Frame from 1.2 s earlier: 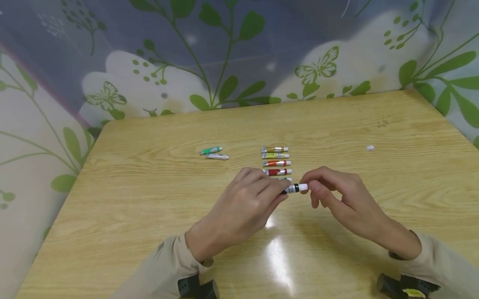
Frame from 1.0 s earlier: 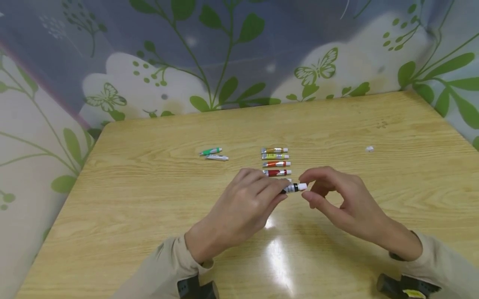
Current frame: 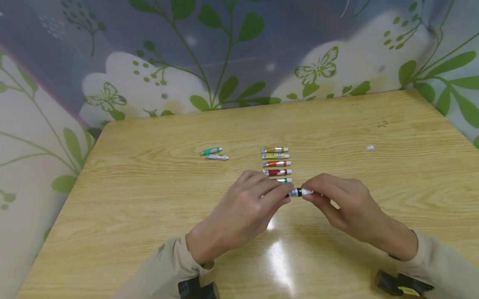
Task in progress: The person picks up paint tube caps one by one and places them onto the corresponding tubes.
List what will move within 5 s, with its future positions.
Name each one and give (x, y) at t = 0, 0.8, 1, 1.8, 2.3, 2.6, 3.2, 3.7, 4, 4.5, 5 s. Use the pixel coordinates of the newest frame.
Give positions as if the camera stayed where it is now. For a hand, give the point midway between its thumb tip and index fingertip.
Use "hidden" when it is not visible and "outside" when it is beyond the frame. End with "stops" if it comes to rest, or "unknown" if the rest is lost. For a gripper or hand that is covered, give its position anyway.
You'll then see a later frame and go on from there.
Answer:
black paint tube: (294, 193) (299, 198) (299, 197) (299, 193) (298, 201) (297, 207) (295, 200) (289, 193) (286, 189) (285, 187) (281, 190)
white tube cap: (306, 192) (308, 197) (307, 196) (306, 193) hidden hidden hidden hidden (300, 188) (299, 186) (293, 190)
left hand: (288, 192) (292, 196) (292, 195) (289, 189) (296, 200) (294, 205) (291, 197) (281, 190) (279, 188) stops
right hand: (301, 191) (306, 201) (307, 199) (313, 195) (307, 201) (308, 209) (303, 201) (302, 194) (302, 189) (313, 165) (345, 149)

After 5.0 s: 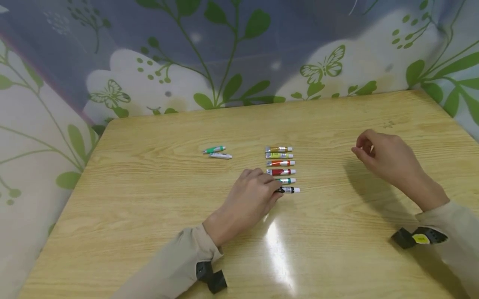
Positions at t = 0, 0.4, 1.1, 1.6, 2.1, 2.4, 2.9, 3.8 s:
left hand: (280, 188) (276, 188) (278, 189) (280, 188) (281, 188) (280, 186) (253, 162) (227, 157)
right hand: (351, 150) (367, 147) (368, 151) (366, 154) (366, 156) (364, 156) (365, 155) (359, 154)

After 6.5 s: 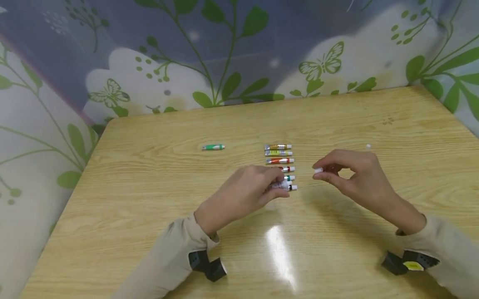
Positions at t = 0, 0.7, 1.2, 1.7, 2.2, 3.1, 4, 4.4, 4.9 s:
white paint tube: (281, 184) (287, 187) (288, 186) (289, 188) (290, 188) (289, 188) (289, 188) (290, 187) (293, 187)
white tube cap: (318, 170) (309, 178) (305, 183) stops
right hand: (311, 172) (307, 178) (304, 183) (302, 185) (302, 184) (299, 185) (296, 187) (299, 185) (301, 187)

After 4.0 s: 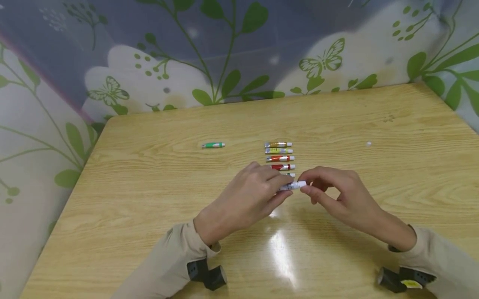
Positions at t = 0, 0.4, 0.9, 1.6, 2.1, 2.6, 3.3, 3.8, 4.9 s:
white paint tube: (289, 186) (290, 185) (293, 185) (292, 187) (291, 185) (296, 187) (298, 185) (301, 185) (292, 191)
right hand: (297, 185) (299, 184) (301, 186) (301, 186) (302, 185) (303, 189) (304, 188) (310, 186) (317, 167)

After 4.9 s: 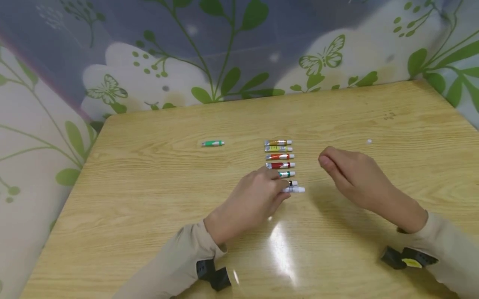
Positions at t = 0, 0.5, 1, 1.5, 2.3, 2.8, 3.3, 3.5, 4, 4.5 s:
white paint tube: (292, 189) (287, 197) (290, 195) (291, 194) (290, 194) (290, 194) (290, 193) (290, 193) (290, 193) (282, 193)
white tube cap: (302, 189) (292, 197) (296, 195) stops
left hand: (285, 190) (283, 196) (285, 194) (286, 191) (280, 190) (279, 190) (280, 190) (280, 190) (280, 189) (263, 165)
right hand: (317, 165) (346, 144) (363, 139) (364, 139) (360, 146) (360, 150) stops

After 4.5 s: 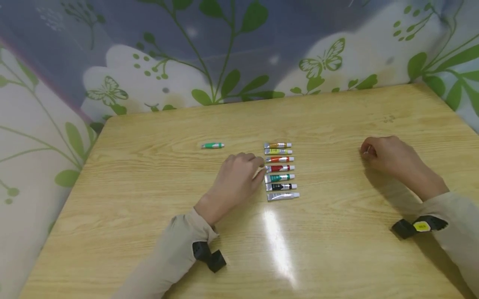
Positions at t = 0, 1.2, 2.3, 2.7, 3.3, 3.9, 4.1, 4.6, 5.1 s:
light green paint tube: (213, 145) (215, 146) (218, 148) (233, 145) (265, 158) (283, 168) (286, 168) (289, 171) (290, 172)
white tube cap: (364, 152) hidden (355, 149) (336, 154) (321, 164) (314, 169) (314, 170) (310, 174) (308, 174)
left hand: (263, 168) (217, 148) (217, 151) (232, 148) (261, 157) (278, 165) (279, 166) (279, 167) (282, 168)
right hand: (357, 153) (356, 155) (350, 150) (331, 155) (316, 165) (311, 172) (312, 172) (309, 175) (306, 176)

